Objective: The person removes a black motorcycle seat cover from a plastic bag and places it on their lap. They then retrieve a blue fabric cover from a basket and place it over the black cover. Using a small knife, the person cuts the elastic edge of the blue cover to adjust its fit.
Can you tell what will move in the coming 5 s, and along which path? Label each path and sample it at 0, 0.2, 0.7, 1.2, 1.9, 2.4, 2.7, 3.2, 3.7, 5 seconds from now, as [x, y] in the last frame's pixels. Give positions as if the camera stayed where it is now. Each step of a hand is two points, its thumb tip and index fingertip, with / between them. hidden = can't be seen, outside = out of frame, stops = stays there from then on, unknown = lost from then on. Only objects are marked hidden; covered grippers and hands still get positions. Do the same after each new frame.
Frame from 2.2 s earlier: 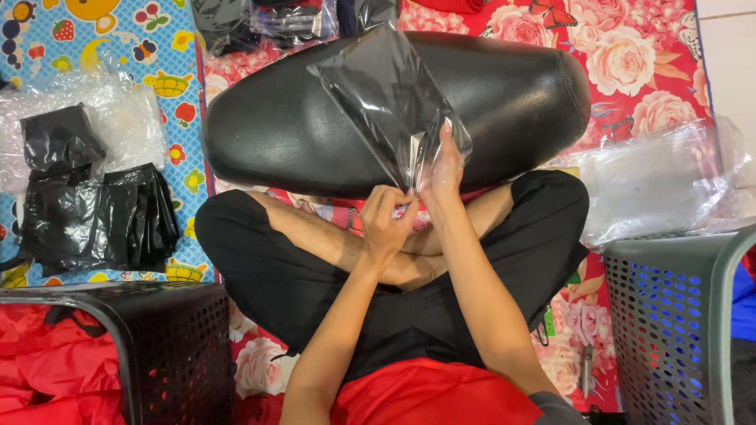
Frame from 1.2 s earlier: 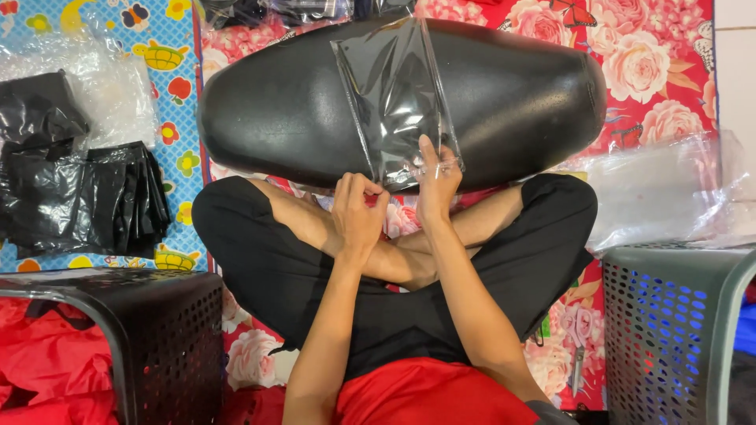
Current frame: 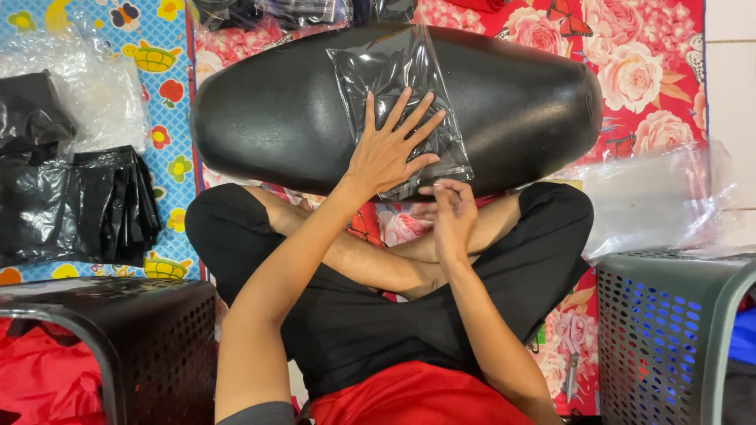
left hand: [439, 159]/[445, 112] [437, 159]/[445, 116] [420, 162]/[424, 120] [431, 158]/[441, 119] [433, 163]/[429, 133] [438, 166]/[444, 124] [441, 172]/[447, 122] [415, 192]/[440, 155] [415, 183]/[439, 157] [380, 186]/[378, 189]
right hand: [440, 186]/[442, 184] [482, 178]/[493, 180] [370, 129]/[363, 95] [353, 110]/[349, 69] [363, 91]/[373, 48] [463, 106]/[470, 85] [482, 212]/[487, 205] [436, 175]/[440, 162] [433, 174]/[439, 164] [401, 174]/[406, 164]

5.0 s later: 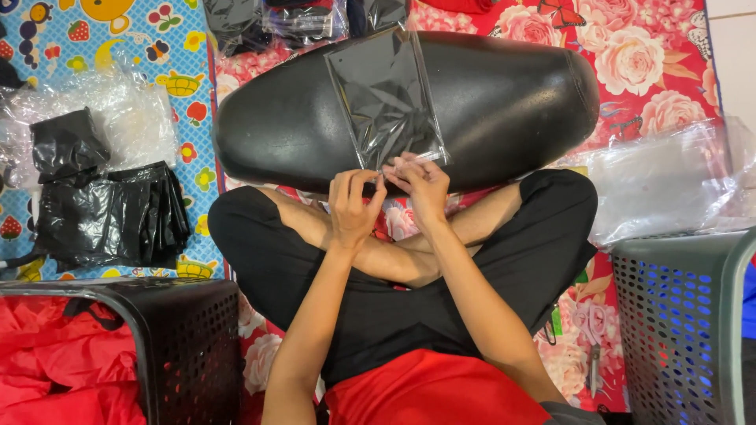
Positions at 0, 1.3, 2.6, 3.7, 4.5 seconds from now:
black cover in clear plastic bag: [385, 104] [386, 110] [410, 2] outside outside
black motorcycle seat: [405, 113] [405, 113] [405, 113] [405, 113] [395, 127]
left hand: [378, 173]/[376, 175] [344, 155]/[340, 155] [357, 122]/[346, 120] [359, 135]/[354, 130] [274, 101]/[255, 97]
right hand: [401, 166]/[405, 157] [474, 132]/[478, 114] [437, 12]/outside outside [542, 63]/[554, 62]

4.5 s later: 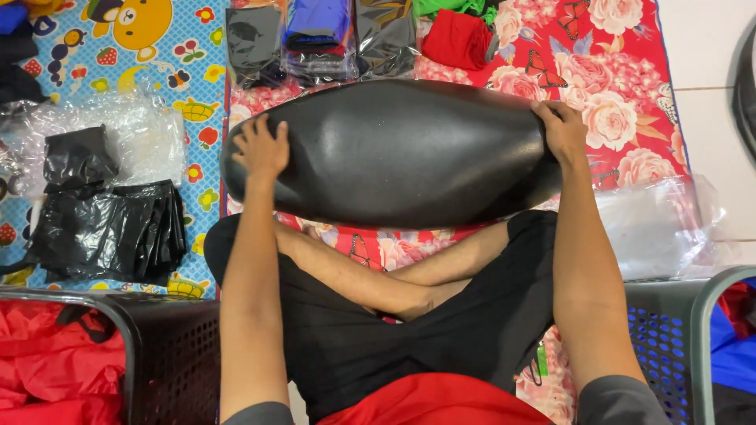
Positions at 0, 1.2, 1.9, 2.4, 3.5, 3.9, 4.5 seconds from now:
black motorcycle seat: [396, 153] [401, 167] [409, 175] [402, 171] [398, 165] stops
blue fabric seat cover: hidden hidden hidden hidden [741, 355] [741, 355] [748, 380]
left hand: [284, 123]/[267, 118] [363, 93]/[359, 88] [418, 69]/[394, 45] [439, 101]/[426, 70] [416, 157]/[408, 135] [417, 156]/[409, 135] [405, 160]/[395, 136]
right hand: [533, 104]/[544, 103] [539, 116]/[548, 110] [546, 122]/[550, 118] [551, 116]/[555, 114] [568, 231]/[589, 217] [604, 240]/[610, 235] [672, 358]/[707, 334]

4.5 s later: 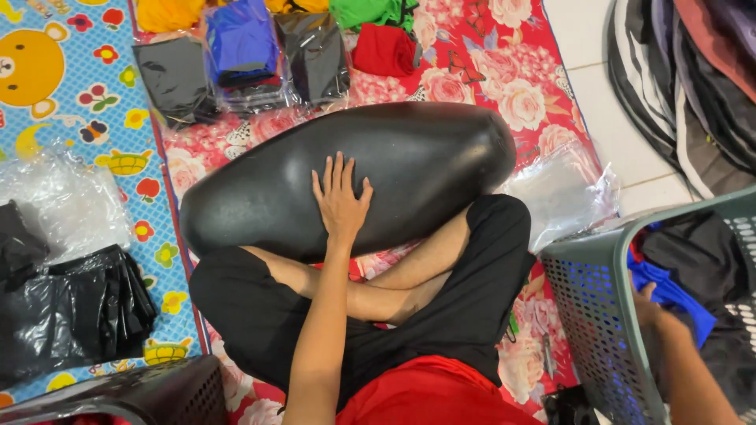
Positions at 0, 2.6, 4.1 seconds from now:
blue fabric seat cover: [667, 295] [742, 288] [376, 187]
left hand: [365, 180]/[350, 159] [372, 181]/[373, 175] [311, 153]/[331, 140]
right hand: [613, 293]/[631, 266] outside [468, 140]/[452, 153]

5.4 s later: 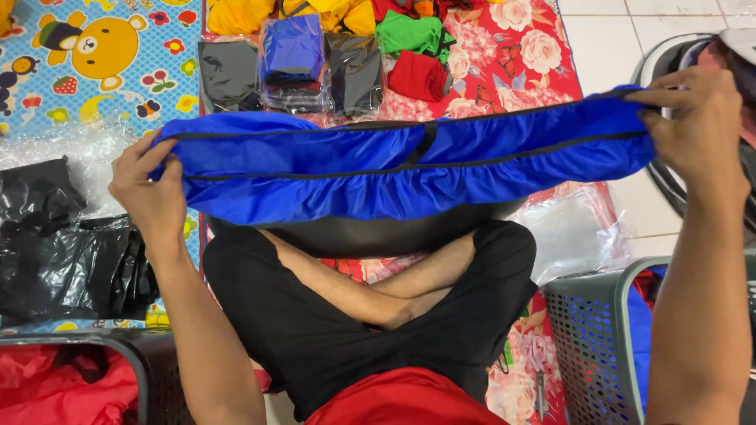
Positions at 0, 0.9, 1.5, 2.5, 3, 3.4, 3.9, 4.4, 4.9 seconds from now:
blue fabric seat cover: [402, 159] [389, 143] [403, 165] [432, 174] [432, 181] [404, 178] [384, 179] [398, 177] [402, 179]
small black thread snips: [528, 334] [528, 334] [528, 334] [528, 334] hidden hidden hidden hidden [512, 359]
left hand: [176, 160]/[175, 140] [352, 216]/[351, 210] [397, 179]/[403, 188] [420, 202]/[424, 209] [428, 212]/[431, 218] [421, 220]/[429, 216] [429, 236]/[427, 221] [435, 234]/[432, 227] [438, 233]/[426, 234]
right hand: [647, 117]/[638, 92] [514, 192]/[522, 172] [534, 208]/[523, 194] [458, 204]/[456, 211] [527, 337]/[533, 333] [498, 390]/[512, 356] [503, 376]/[509, 358] [515, 352]/[522, 341] [509, 370]/[514, 355]

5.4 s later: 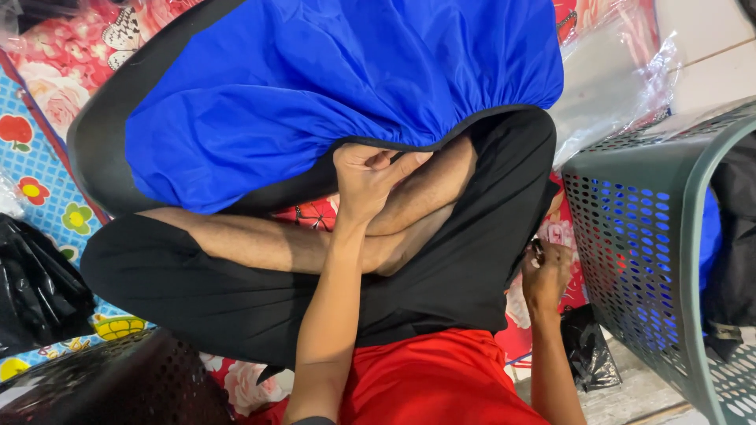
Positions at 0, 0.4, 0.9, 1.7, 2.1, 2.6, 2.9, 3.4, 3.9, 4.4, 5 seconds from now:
small black thread snips: [537, 251] [544, 199] [449, 172] [452, 167] [453, 167] [451, 165] [451, 167] [468, 176] [476, 147] [468, 155] [465, 155]
left hand: [428, 157]/[416, 154] [421, 157]/[409, 144] [429, 161]/[416, 152] [427, 161]/[415, 152] [423, 162]/[411, 149] [423, 161]/[411, 144] [425, 155]/[412, 142] [424, 158]/[413, 144] [411, 148]/[398, 134] [408, 147]/[392, 152] [397, 147]/[393, 150]
right hand: [532, 251]/[540, 244] [523, 195]/[547, 176] [430, 166]/[451, 151] [431, 162]/[449, 148] [434, 161]/[451, 147] [432, 160]/[446, 149] [432, 163]/[448, 151] [444, 172]/[461, 148] [423, 145]/[431, 142] [420, 148]/[426, 147] [420, 148]/[428, 149]

